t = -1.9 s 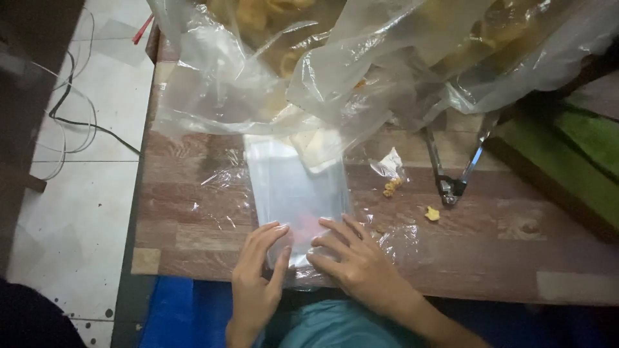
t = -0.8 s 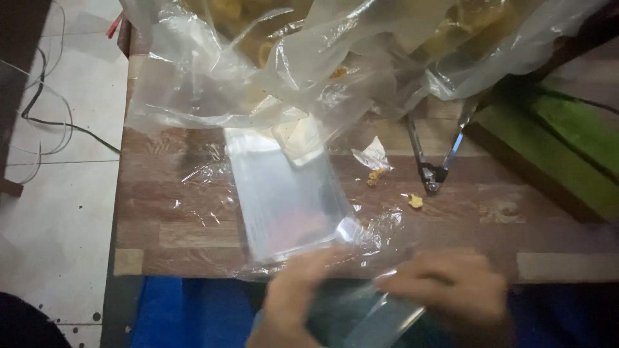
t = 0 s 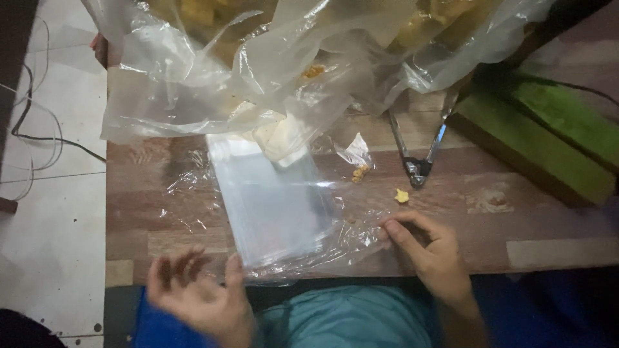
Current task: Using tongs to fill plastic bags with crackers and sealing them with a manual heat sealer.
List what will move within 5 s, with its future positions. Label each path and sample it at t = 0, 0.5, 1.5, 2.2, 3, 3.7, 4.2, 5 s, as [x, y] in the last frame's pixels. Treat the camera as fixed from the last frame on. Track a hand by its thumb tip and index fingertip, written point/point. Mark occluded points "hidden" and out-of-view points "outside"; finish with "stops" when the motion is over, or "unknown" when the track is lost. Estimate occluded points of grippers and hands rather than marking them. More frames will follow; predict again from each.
small clear plastic bag: [334, 232] [330, 242] [327, 233] [319, 232] [328, 238] [326, 216] [318, 210] [314, 209]
metal tongs: [419, 150] [419, 150] [419, 150] [419, 150] [419, 150] [421, 137] [465, 174] [350, 58]
left hand: [232, 259]/[159, 262] [320, 250]/[314, 244] [346, 246]/[346, 232] [346, 257]/[345, 244] [323, 250]/[323, 242] [298, 214]/[313, 205] [323, 213]/[311, 198] [322, 216]/[309, 198]
right hand: [388, 225]/[379, 226] [362, 242]/[364, 238] [358, 241]/[360, 235] [348, 235]/[359, 236] [362, 228]/[363, 206] [378, 143]/[460, 116] [459, 205]/[479, 159] [343, 64]/[347, 36]

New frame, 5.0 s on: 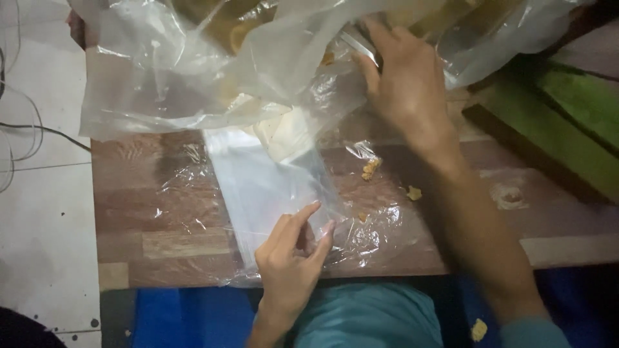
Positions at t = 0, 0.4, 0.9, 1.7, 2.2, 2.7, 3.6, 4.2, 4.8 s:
small clear plastic bag: [324, 217] [322, 216] [336, 215] [343, 214] [328, 221] [327, 222] [329, 221] [338, 229] [327, 210]
metal tongs: [366, 46] [426, 124] [452, 242] [442, 243] [415, 241] [417, 241] [400, 221] [403, 236] [406, 110]
yellow cracker: hidden [366, 77] [381, 206] [379, 213] [354, 197] [344, 211] [325, 210] [322, 236] [300, 210]
left hand: [332, 225]/[318, 206] [324, 213]/[311, 200] [349, 206]/[334, 190] [387, 222]/[381, 217] [403, 249]/[397, 224] [357, 247]/[333, 181] [339, 256]/[324, 169] [338, 264]/[330, 186] [321, 237]/[287, 170]
right hand: [357, 54]/[362, 20] [433, 149]/[435, 116] [458, 271]/[457, 230] [446, 265]/[439, 232] [424, 261]/[410, 232] [422, 264]/[411, 227] [410, 242]/[395, 204] [418, 262]/[395, 218] [412, 144]/[414, 96]

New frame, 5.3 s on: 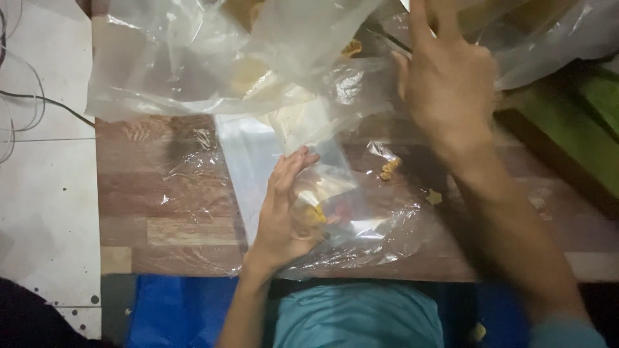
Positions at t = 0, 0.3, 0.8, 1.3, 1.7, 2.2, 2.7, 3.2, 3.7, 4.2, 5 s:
small clear plastic bag: [339, 208] [340, 210] [345, 208] [343, 207] [343, 209] [335, 217] [339, 215] [338, 214] [331, 213] [331, 210] [353, 215]
metal tongs: [401, 29] [407, 33] [490, 146] [478, 226] [430, 213] [383, 234] [445, 112] [412, 99] [520, 212] [494, 237] [483, 228]
yellow cracker: [311, 214] [312, 215] [314, 214] [316, 213] [311, 216] [309, 219] [298, 223] [298, 223] [295, 221] [295, 219] [327, 215]
yellow cracker: hidden hidden [437, 100] [387, 196] [324, 191] [315, 206] [305, 207] [305, 207] [303, 207] [303, 203] [339, 201]
curved yellow cracker: hidden hidden hidden hidden hidden hidden hidden hidden [465, 166] [431, 213] [440, 184]
left hand: [336, 239]/[304, 160] [341, 226]/[306, 162] [343, 227]/[311, 161] [344, 219]/[317, 163] [341, 219]/[310, 165] [346, 234]/[320, 174] [334, 215]/[300, 162] [335, 215]/[301, 164] [336, 222]/[299, 164] [333, 227]/[293, 161] [331, 218]/[332, 174]
right hand: [393, 55]/outside [409, 61]/[418, 10] [509, 191]/[510, 152] [505, 265]/[487, 202] [460, 262]/[441, 186] [400, 270]/[384, 214] [457, 157]/[474, 87] [418, 121]/[419, 78] [531, 238]/[502, 210] [511, 258]/[477, 246] [499, 252]/[472, 247]

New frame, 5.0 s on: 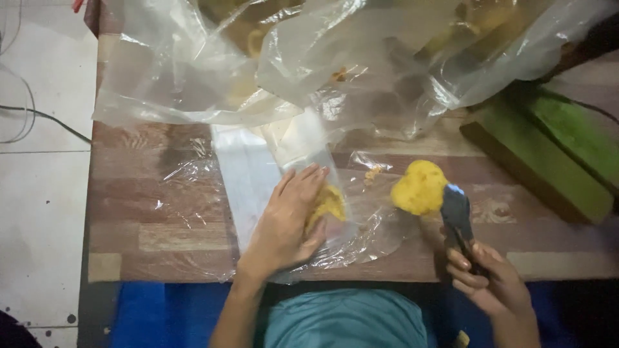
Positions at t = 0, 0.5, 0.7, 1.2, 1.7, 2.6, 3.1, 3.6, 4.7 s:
small clear plastic bag: [343, 213] [351, 210] [350, 207] [349, 205] [340, 209] [351, 208] [345, 208] [341, 206] [306, 211]
metal tongs: [459, 227] [446, 230] [452, 235] [428, 223] [416, 219] [445, 227] [453, 227] [457, 213] [466, 210]
yellow cracker: [319, 213] [321, 204] [318, 201] [324, 200] [310, 199] [283, 198] [286, 202] [289, 206] [264, 217]
yellow cracker: [331, 200] [334, 194] [331, 192] [337, 196] [334, 199] hidden hidden [310, 190] [288, 198]
curved yellow cracker: [420, 189] [412, 194] [414, 199] [389, 192] [377, 186] [415, 190] [393, 195] [395, 200] [398, 188]
left hand: [323, 217]/[324, 174] [329, 215]/[324, 168] [331, 215]/[321, 167] [337, 224]/[327, 174] [339, 229]/[328, 187] [372, 253]/[359, 169] [354, 226]/[346, 157] [394, 210]/[344, 212] [326, 218]/[332, 213]
right hand: [475, 248]/[451, 246] [461, 254]/[458, 266] [467, 258]/[460, 272] [447, 243]/[444, 253] [450, 248]/[424, 217] [454, 251]/[443, 212] [463, 254]/[450, 212] [463, 241]/[454, 197] [470, 231]/[464, 196]

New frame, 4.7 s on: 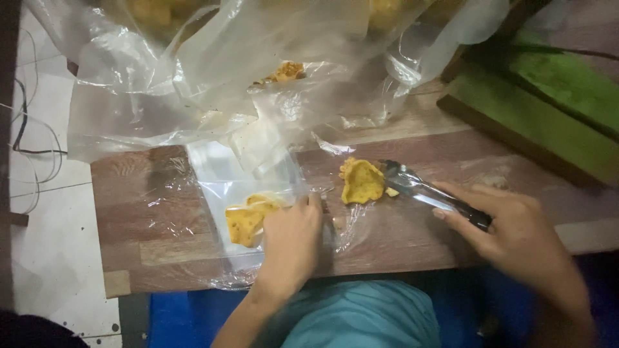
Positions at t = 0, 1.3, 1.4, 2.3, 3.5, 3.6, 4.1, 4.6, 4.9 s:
small clear plastic bag: [285, 215] [290, 209] [292, 211] [299, 202] [304, 247] [305, 252] [299, 235] [292, 207] [295, 202]
metal tongs: [435, 196] [380, 214] [382, 212] [362, 220] [374, 257] [368, 262] [409, 251] [357, 82] [331, 70]
yellow cracker: [243, 226] [242, 220] [244, 221] [263, 209] hidden hidden hidden hidden hidden
curved yellow cracker: [362, 182] [309, 188] [309, 190] [305, 178] [302, 229] [302, 233] [279, 222] [274, 211] [274, 205]
left hand: [306, 219]/[311, 213] [320, 189]/[315, 195] [332, 197]/[325, 198] [291, 213]/[247, 174] [315, 244]/[274, 198] [320, 238]/[287, 201] [297, 223]/[260, 194] [297, 217]/[244, 183] [295, 202]/[249, 179]
right hand: [441, 218]/[431, 182] [387, 241]/[384, 204] [385, 235]/[379, 199] [362, 241]/[368, 205] [407, 303]/[379, 234] [393, 308]/[361, 237] [430, 304]/[400, 207] [361, 122]/[359, 54] [319, 109]/[320, 52]

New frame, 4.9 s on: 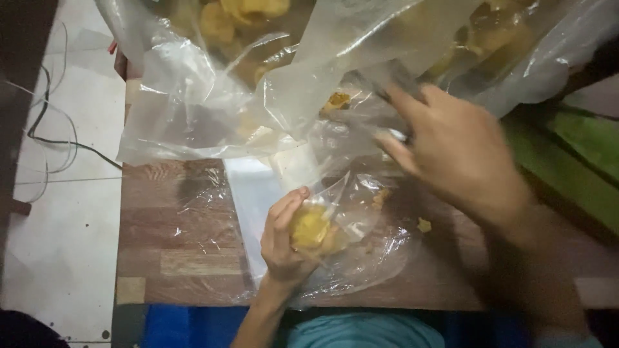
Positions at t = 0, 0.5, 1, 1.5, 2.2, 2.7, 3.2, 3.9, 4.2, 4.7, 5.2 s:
small clear plastic bag: [340, 227] [339, 227] [339, 225] [326, 230] [344, 241] [340, 244] [337, 239] [342, 241] [339, 241] [346, 249] [334, 230]
metal tongs: [392, 106] [375, 101] [386, 112] [485, 219] [512, 290] [485, 283] [459, 275] [465, 259] [458, 272] [457, 259] [420, 243]
curved yellow cracker: [311, 226] [310, 223] [311, 221] [300, 226] [295, 218] [291, 212] [291, 213] [303, 226] [309, 232] hidden hidden
large lumpy yellow cracker: hidden hidden hidden [414, 173] [449, 245] [429, 230] [404, 224] [387, 223] [350, 238] [381, 260] [339, 219]
left hand: [337, 226]/[300, 199] [334, 227]/[299, 197] [339, 231]/[299, 195] [329, 234]/[295, 199] [319, 225]/[323, 224] [318, 215]/[316, 224] [333, 219]/[305, 226] [331, 235]/[315, 215] [331, 230]/[306, 213] [351, 248]/[342, 233] [343, 246]/[311, 207]
right hand: [375, 141]/[382, 89] [365, 115]/[388, 91] [386, 129]/[375, 100] [513, 245]/[487, 242] [534, 319]/[487, 308] [508, 310]/[471, 291] [480, 298]/[445, 296] [498, 305]/[477, 230] [490, 322]/[459, 234] [482, 291]/[447, 227] [441, 273]/[432, 225]

